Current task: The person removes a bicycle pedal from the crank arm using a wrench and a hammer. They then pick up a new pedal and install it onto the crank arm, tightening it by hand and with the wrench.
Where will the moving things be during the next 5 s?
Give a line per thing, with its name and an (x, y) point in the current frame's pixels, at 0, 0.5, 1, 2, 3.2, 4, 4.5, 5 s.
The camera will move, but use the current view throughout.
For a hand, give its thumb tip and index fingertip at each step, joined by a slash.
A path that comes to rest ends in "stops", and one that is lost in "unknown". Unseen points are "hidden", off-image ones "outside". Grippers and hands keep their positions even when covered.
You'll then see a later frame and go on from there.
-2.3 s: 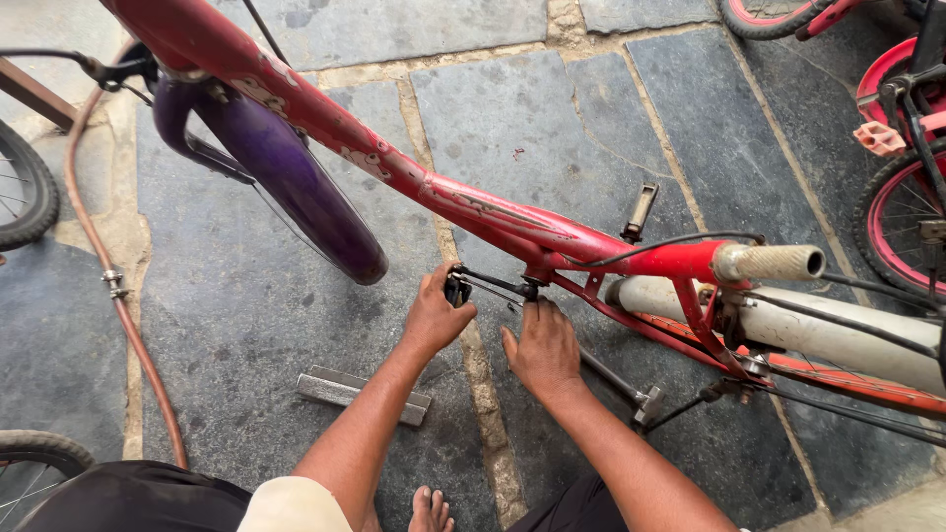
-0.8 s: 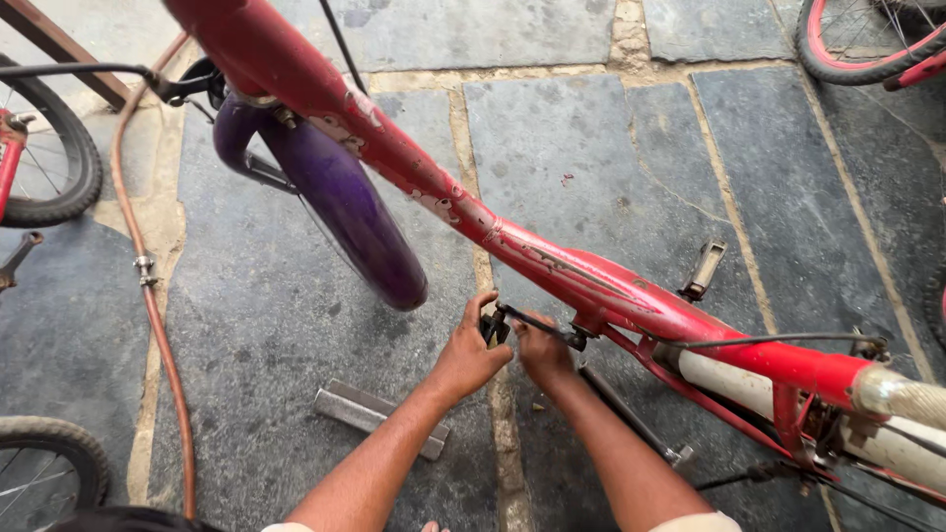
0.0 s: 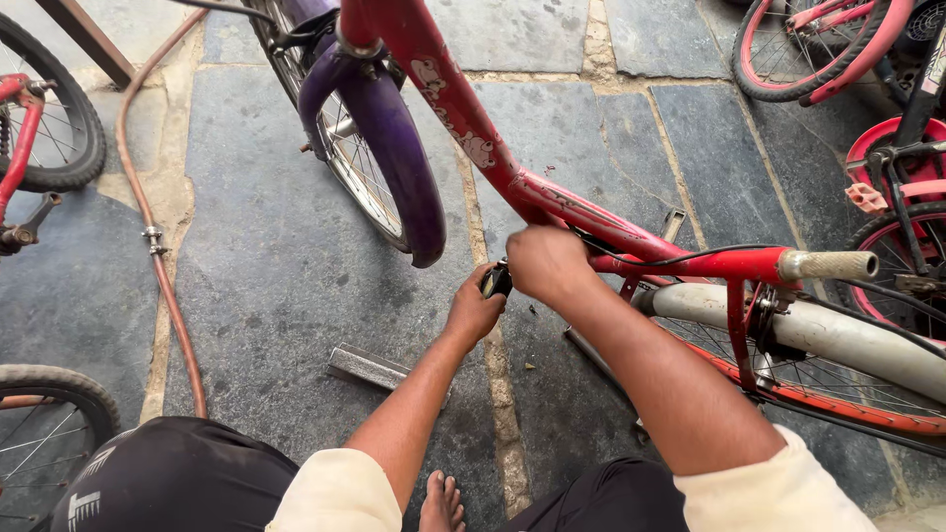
black bicycle pedal: (495, 281) (495, 289) (500, 290) (493, 294) (508, 274) (505, 271) (514, 265) (512, 274)
left hand: (498, 297)/(497, 266) (511, 294)/(504, 277) (518, 300)/(507, 270) (491, 281)/(493, 282) (514, 274)/(505, 247) (510, 281)/(505, 245) (512, 280)/(509, 238) (523, 291)/(506, 257)
right hand: (526, 262)/(525, 261) (490, 262)/(493, 257) (516, 272)/(524, 263) (524, 263)/(534, 265) (535, 272)/(547, 276) (537, 285)/(551, 295) (532, 281)/(536, 281) (532, 293)/(536, 303)

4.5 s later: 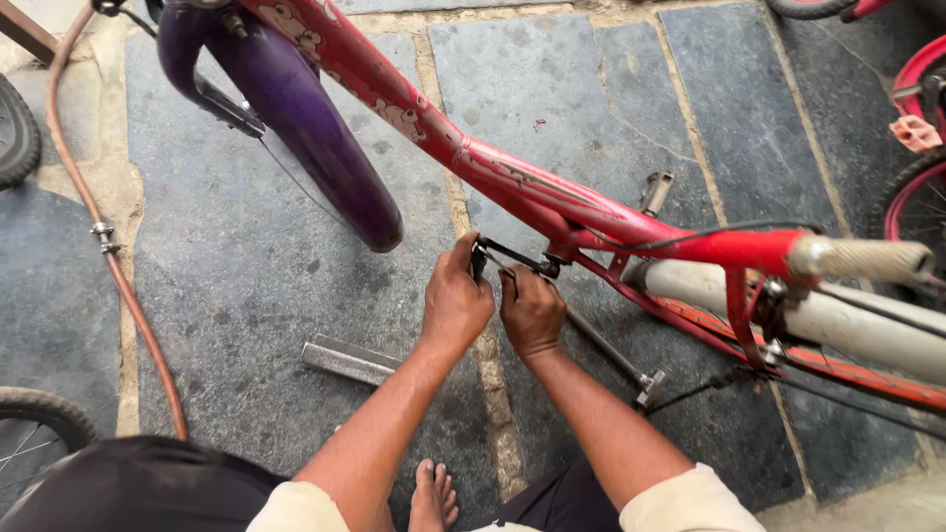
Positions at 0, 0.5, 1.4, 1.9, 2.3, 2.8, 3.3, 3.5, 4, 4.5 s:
small silver wrench: (498, 263) (506, 278) (521, 299) (529, 310) (513, 279) (529, 286) (506, 286) (496, 286) (499, 299) (508, 277)
black bicycle pedal: (479, 263) (478, 273) (487, 272) (481, 268) (482, 273) (501, 270) (499, 277) (486, 276) (475, 266) (472, 281)
left hand: (478, 279)/(471, 232) (489, 293)/(472, 252) (500, 278)/(488, 242) (485, 284)/(482, 255) (487, 285)/(482, 244) (516, 294)/(489, 247) (521, 301)/(497, 265) (502, 291)/(485, 259) (491, 287)/(475, 256) (482, 292)/(478, 248)
right hand: (506, 274)/(512, 273) (510, 285)/(516, 294) (484, 279)/(483, 275) (537, 325)/(538, 332) (524, 295)/(527, 284) (516, 287)/(529, 296) (519, 296)/(521, 304) (498, 293)/(504, 299) (505, 309)/(509, 312) (539, 288)/(534, 285)

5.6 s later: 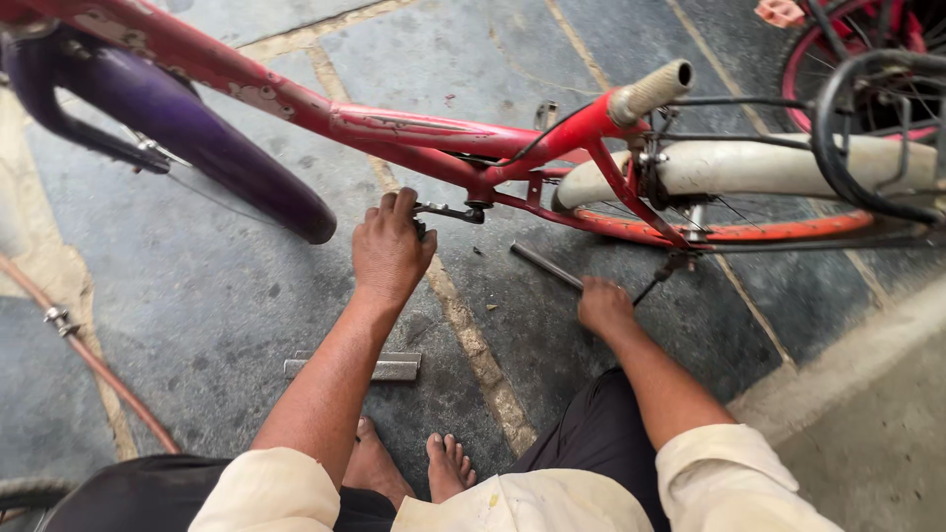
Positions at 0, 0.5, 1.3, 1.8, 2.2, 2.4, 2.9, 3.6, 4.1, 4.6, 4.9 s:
steel hammer with pipe handle: (562, 275) (548, 280) (439, 207) (351, 206) (386, 212) (398, 207) (523, 249) (526, 263) (507, 248) (515, 353) (515, 353)
small silver wrench: (446, 211) (424, 205) (349, 216) hidden hidden hidden (423, 220) (449, 242) (459, 228) (495, 250) (487, 244)
left hand: (432, 236)/(411, 198) (423, 224)/(408, 193) (424, 236)/(402, 221) (424, 232)/(402, 217) (431, 233)/(398, 204) (423, 229)/(395, 200) (424, 235)/(399, 207) (449, 226)/(395, 180) (441, 226)/(406, 206) (443, 238)/(407, 202) (436, 246)/(396, 211)
right hand: (586, 298)/(589, 286) (575, 316)/(578, 299) (521, 227)/(516, 208) (435, 196)/(413, 164) (467, 217)/(480, 217) (482, 240)/(495, 243) (582, 283)/(571, 243) (543, 275)/(541, 256) (498, 260)/(505, 229) (504, 268)/(511, 267) (501, 260)/(507, 249)

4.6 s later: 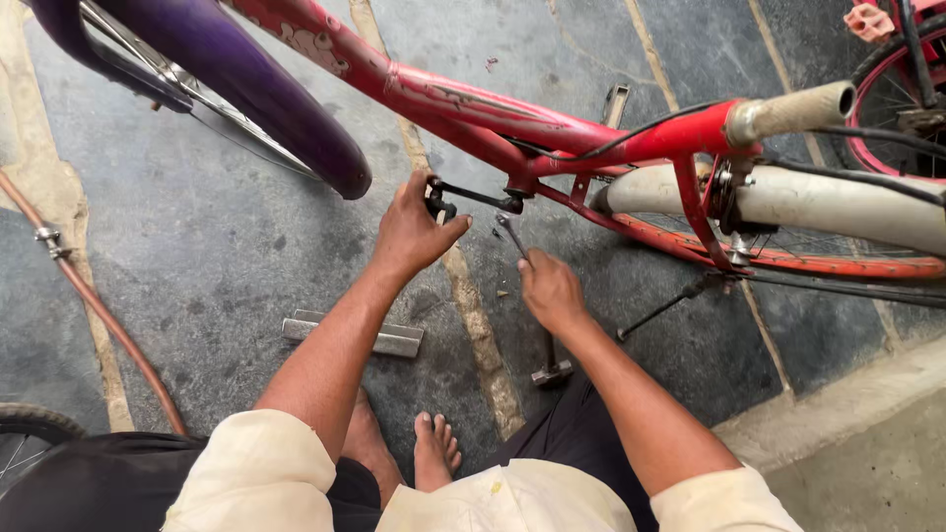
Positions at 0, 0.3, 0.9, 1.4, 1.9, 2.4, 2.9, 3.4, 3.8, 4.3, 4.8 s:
steel hammer with pipe handle: (550, 355) (550, 355) (550, 355) (550, 355) (550, 355) (550, 355) (550, 355) (550, 355) (550, 355) (506, 321) (538, 272)
small silver wrench: (514, 239) (511, 234) (460, 205) (458, 206) (471, 210) (475, 218) (438, 203) (440, 201) (441, 200) (450, 196) (422, 217)
left hand: (465, 222)/(432, 177) (457, 228)/(421, 185) (453, 238)/(416, 177) (478, 206)/(436, 179) (481, 207)/(433, 160) (454, 215)/(423, 190) (432, 216)/(420, 181) (442, 213)/(421, 189) (447, 213)/(419, 175) (459, 229)/(427, 177) (442, 222)/(419, 186)
right hand: (522, 260)/(528, 259) (524, 254)/(531, 243) (479, 216)/(479, 208) (479, 220)/(492, 223) (481, 218)/(490, 225) (478, 232)/(483, 227) (458, 216)/(472, 218) (377, 199)/(388, 190) (462, 225)/(486, 219) (503, 355)/(516, 344) (615, 345)/(585, 259)

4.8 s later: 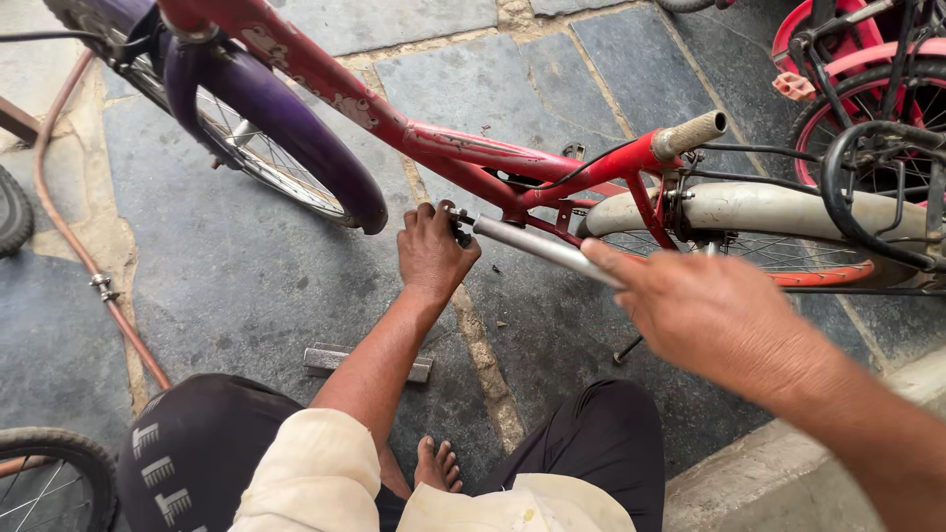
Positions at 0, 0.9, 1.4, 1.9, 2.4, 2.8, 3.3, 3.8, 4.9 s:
steel hammer with pipe handle: (559, 254) (494, 177) (698, 79) (746, 109) (627, 153) (576, 193) (557, 181) (542, 300) (542, 300)
small silver wrench: (467, 219) hidden hidden (485, 199) (479, 236) (475, 244) (487, 229) (492, 230) hidden
black bicycle pedal: (460, 233) (451, 232) (451, 245) (459, 216) (458, 224) (457, 220) (460, 227) (449, 216) (450, 221)
left hand: (467, 244)/(447, 215) (461, 237)/(445, 207) (463, 247)/(444, 212) (465, 219)/(452, 198) (463, 218)/(448, 190) (468, 226)/(447, 194) (472, 233)/(448, 200) (467, 209)/(449, 210) (479, 217)/(447, 204)
right hand: (624, 303)/(593, 243) (585, 244)/(587, 237) (610, 270)/(600, 262) (611, 271)/(589, 228) (593, 303)/(576, 264) (559, 296)/(555, 263) (535, 294)/(537, 278) (537, 301)/(546, 283) (466, 246)/(470, 252)

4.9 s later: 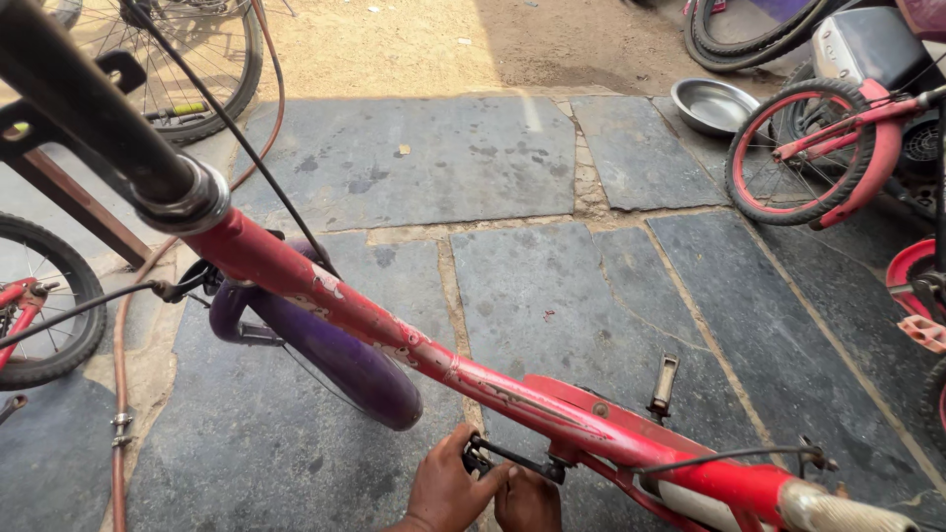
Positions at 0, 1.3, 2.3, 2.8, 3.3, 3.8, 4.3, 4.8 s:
small silver wrench: hidden outside (508, 478) (519, 515) outside outside outside outside
black bicycle pedal: (476, 461) (469, 521) (486, 495) (492, 511) outside outside (472, 522) (475, 523)
left hand: (510, 467)/(477, 433) (482, 531)/(469, 488) (480, 523)/(471, 465) (491, 515)/(485, 475) outside/(483, 499) outside/(486, 492) (473, 517)/(468, 472) (482, 518)/(484, 484)
right hand: (495, 463)/(500, 468) outside (511, 495)/(510, 478) (445, 529)/outside outside outside/(526, 527) (503, 508)/(498, 490) outside

